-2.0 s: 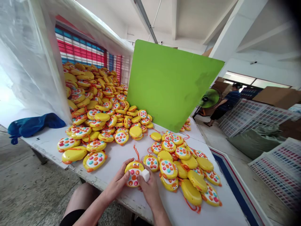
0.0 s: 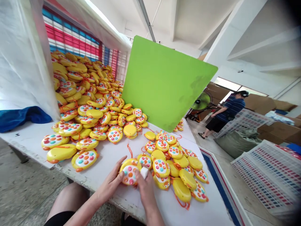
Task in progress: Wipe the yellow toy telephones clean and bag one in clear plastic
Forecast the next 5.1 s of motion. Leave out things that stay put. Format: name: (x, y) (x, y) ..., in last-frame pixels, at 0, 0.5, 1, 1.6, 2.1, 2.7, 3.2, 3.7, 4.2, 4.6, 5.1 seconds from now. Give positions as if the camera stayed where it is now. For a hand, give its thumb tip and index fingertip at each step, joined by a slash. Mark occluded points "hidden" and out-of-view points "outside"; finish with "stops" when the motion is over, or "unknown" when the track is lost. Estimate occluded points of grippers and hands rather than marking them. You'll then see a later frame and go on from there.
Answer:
white sponge block: (144, 173) (161, 168) (131, 179) (141, 172) (142, 172) (141, 172) (141, 173) (141, 173) (142, 174) (140, 173) (145, 171)
yellow toy telephone: (130, 172) (163, 174) (154, 179) stops
yellow toy telephone: (130, 131) (130, 131) (133, 128) (128, 163) (127, 169) (129, 171) (128, 171) (128, 173) (129, 170) (127, 170) (133, 178)
left hand: (124, 169)/(126, 157) (129, 170)/(131, 159) (136, 137)/(133, 124) (132, 159)/(130, 159) (123, 162)/(126, 157) (125, 169)/(127, 156) (129, 176)/(125, 155) (125, 171)/(126, 155) (130, 182)/(125, 154) (132, 182)/(125, 155) (137, 187)/(134, 161)
right hand: (138, 168)/(138, 163) (155, 161)/(165, 154) (126, 179)/(126, 174) (134, 170)/(138, 158) (136, 170)/(136, 162) (133, 171)/(137, 160) (136, 171)/(135, 163) (133, 172)/(136, 160) (134, 171)/(138, 158) (133, 172)/(135, 160) (140, 167)/(141, 156)

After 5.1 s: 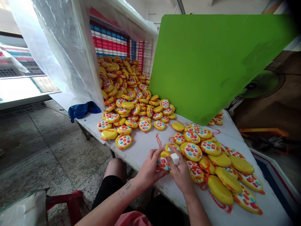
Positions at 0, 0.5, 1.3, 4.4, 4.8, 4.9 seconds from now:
white sponge block: (175, 159) (163, 161) (170, 162) hidden hidden (169, 162)
yellow toy telephone: (164, 162) (173, 145) stops
yellow toy telephone: (160, 125) (160, 125) (161, 135) hidden (161, 158) (160, 159)
left hand: (167, 171)/(164, 148) (163, 134)/(159, 130) (155, 136)/(155, 138) unknown
right hand: (170, 154)/(171, 144) (160, 159)/(160, 149) (164, 160)/(164, 152) unknown

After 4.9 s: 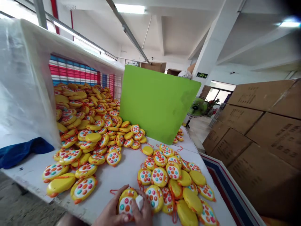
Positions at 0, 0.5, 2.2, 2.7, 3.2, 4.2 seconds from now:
white sponge block: (139, 202) (141, 201) (152, 193) (148, 180) (136, 199) (136, 203)
yellow toy telephone: (127, 203) (122, 206) (167, 187) (165, 177) stops
yellow toy telephone: (114, 158) (114, 158) (114, 158) (113, 153) (125, 159) (124, 205)
left hand: (126, 216)/(129, 187) (126, 206)/(126, 183) (114, 223)/outside (119, 172)/(120, 158) (124, 166)/(128, 156) (126, 218)/(124, 184)
right hand: (133, 201)/(135, 192) (134, 200)/(134, 189) (151, 194)/(148, 182) (148, 182)/(145, 171) (127, 198)/(130, 187) (130, 200)/(131, 189)

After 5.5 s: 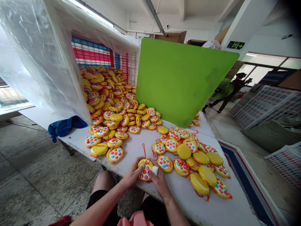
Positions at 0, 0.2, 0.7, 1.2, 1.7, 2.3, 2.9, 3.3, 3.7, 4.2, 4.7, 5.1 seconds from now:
white sponge block: (155, 170) (156, 169) (144, 172) (161, 165) (188, 151) (159, 164) (148, 172) (160, 167) (158, 169) (156, 172) (160, 168) (160, 167)
yellow toy telephone: (145, 169) (146, 168) (144, 162) (146, 165) (183, 140) (180, 141) stops
yellow toy telephone: (121, 135) (121, 135) (121, 135) (121, 135) (122, 134) (136, 137) (145, 161) (146, 170) (145, 170) (145, 171) stops
left hand: (145, 165)/(146, 159) (147, 171)/(145, 156) (137, 155)/(149, 154) (136, 152)/(149, 157) (133, 143)/(132, 134) (135, 140)/(138, 135) (134, 149)/(145, 152) (142, 159)/(146, 158) (148, 175)/(144, 155) (144, 163)/(146, 161) (144, 167)/(145, 162) (151, 173)/(148, 161)
right hand: (150, 169)/(150, 159) (150, 167)/(153, 158) (139, 168)/(143, 154) (157, 161)/(152, 158) (181, 145)/(183, 144) (153, 161)/(152, 156) (145, 171)/(146, 155) (153, 164)/(152, 158) (153, 166)/(151, 159) (149, 170)/(150, 161) (153, 166)/(155, 161) (160, 164)/(157, 161)

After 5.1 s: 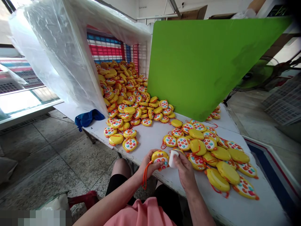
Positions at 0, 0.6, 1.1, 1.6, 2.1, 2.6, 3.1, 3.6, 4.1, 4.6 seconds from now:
white sponge block: (174, 158) (166, 160) (174, 156) (187, 142) (188, 140) (169, 157) (168, 161) (170, 160) (220, 140) (203, 153)
yellow toy telephone: (160, 160) (160, 163) (162, 162) (200, 146) (196, 134) stops
yellow toy telephone: (130, 144) (130, 144) (130, 144) (130, 144) (132, 143) (155, 152) (156, 157) (159, 159) (216, 134) (212, 141)
yellow toy telephone: (130, 134) (130, 134) (130, 134) (130, 134) (130, 134) (130, 134) (130, 134) (130, 134) (134, 131) (145, 139)
left hand: (165, 163)/(162, 151) (167, 168)/(164, 158) (165, 165)/(161, 156) (148, 151)/(147, 142) (138, 148)/(138, 143) (154, 157)/(150, 145) (161, 167)/(154, 144) (157, 156)/(158, 146) (142, 139)/(141, 132) (146, 144)/(146, 139)
right hand: (174, 155)/(170, 152) (164, 156)/(160, 153) (176, 148)/(169, 148) (182, 142)/(185, 139) (183, 138)/(186, 137) (162, 154)/(164, 146) (163, 158)/(164, 148) (164, 157)/(164, 149) (214, 135)/(218, 132) (200, 148)/(203, 142)

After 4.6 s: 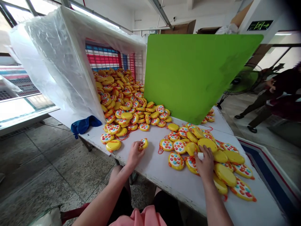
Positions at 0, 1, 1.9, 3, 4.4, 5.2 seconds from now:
white sponge block: (200, 156) (176, 167) (175, 168) (185, 161) hidden (168, 162)
yellow toy telephone: (207, 145) (207, 145) (207, 145) (207, 145) (160, 161) (160, 165)
yellow toy telephone: (142, 144) (163, 160) (162, 165) (163, 164) (155, 153) (155, 153)
left hand: (144, 149)/(144, 144) (157, 156)/(159, 152) (165, 172)/(160, 151) (163, 158)/(162, 154) (167, 170)/(164, 159) (172, 174)/(164, 161)
right hand: (197, 151)/(199, 145) (169, 163)/(169, 155) (169, 163)/(167, 156) (181, 155)/(180, 152) unknown

